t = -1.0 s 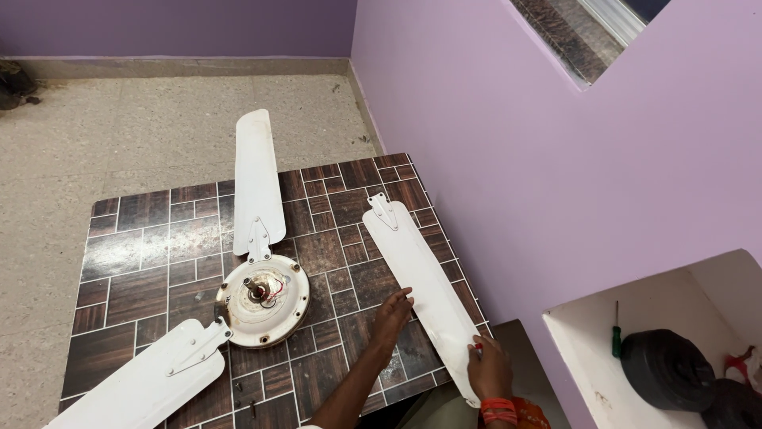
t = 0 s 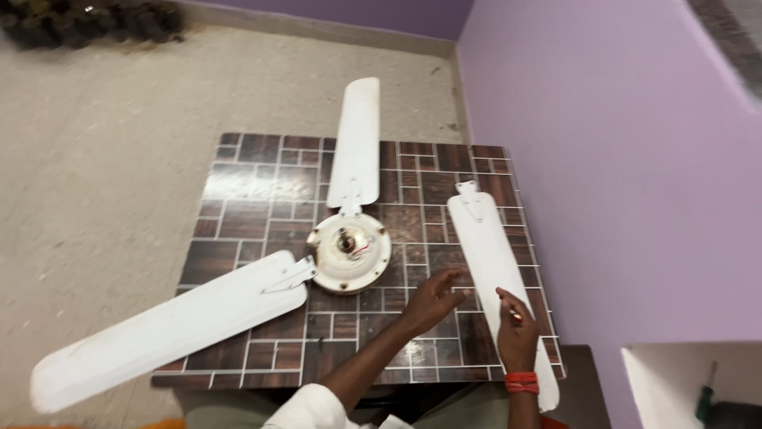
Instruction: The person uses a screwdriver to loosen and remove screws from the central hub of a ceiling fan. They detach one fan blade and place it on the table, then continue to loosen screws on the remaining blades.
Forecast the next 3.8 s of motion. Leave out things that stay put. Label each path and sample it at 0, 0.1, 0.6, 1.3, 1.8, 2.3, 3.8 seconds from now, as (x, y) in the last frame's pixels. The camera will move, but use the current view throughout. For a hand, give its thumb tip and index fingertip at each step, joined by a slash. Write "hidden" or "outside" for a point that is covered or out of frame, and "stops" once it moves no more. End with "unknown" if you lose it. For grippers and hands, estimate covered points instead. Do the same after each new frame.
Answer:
small red-handled screwdriver: (514, 313) (508, 318) (426, 298) (378, 296) hidden hidden hidden
left hand: (468, 292)/(464, 272) (443, 301)/(441, 272) (281, 331)/(273, 303) (354, 269)/(327, 231) (375, 247)/(345, 216) (374, 253)/(355, 218) (369, 257)/(352, 227)
right hand: (504, 303)/(499, 294) (503, 302)/(491, 294) (416, 291)/(410, 277) (375, 289)/(367, 281) (374, 303)/(359, 294) (364, 315)/(351, 306) (353, 310)/(346, 303)

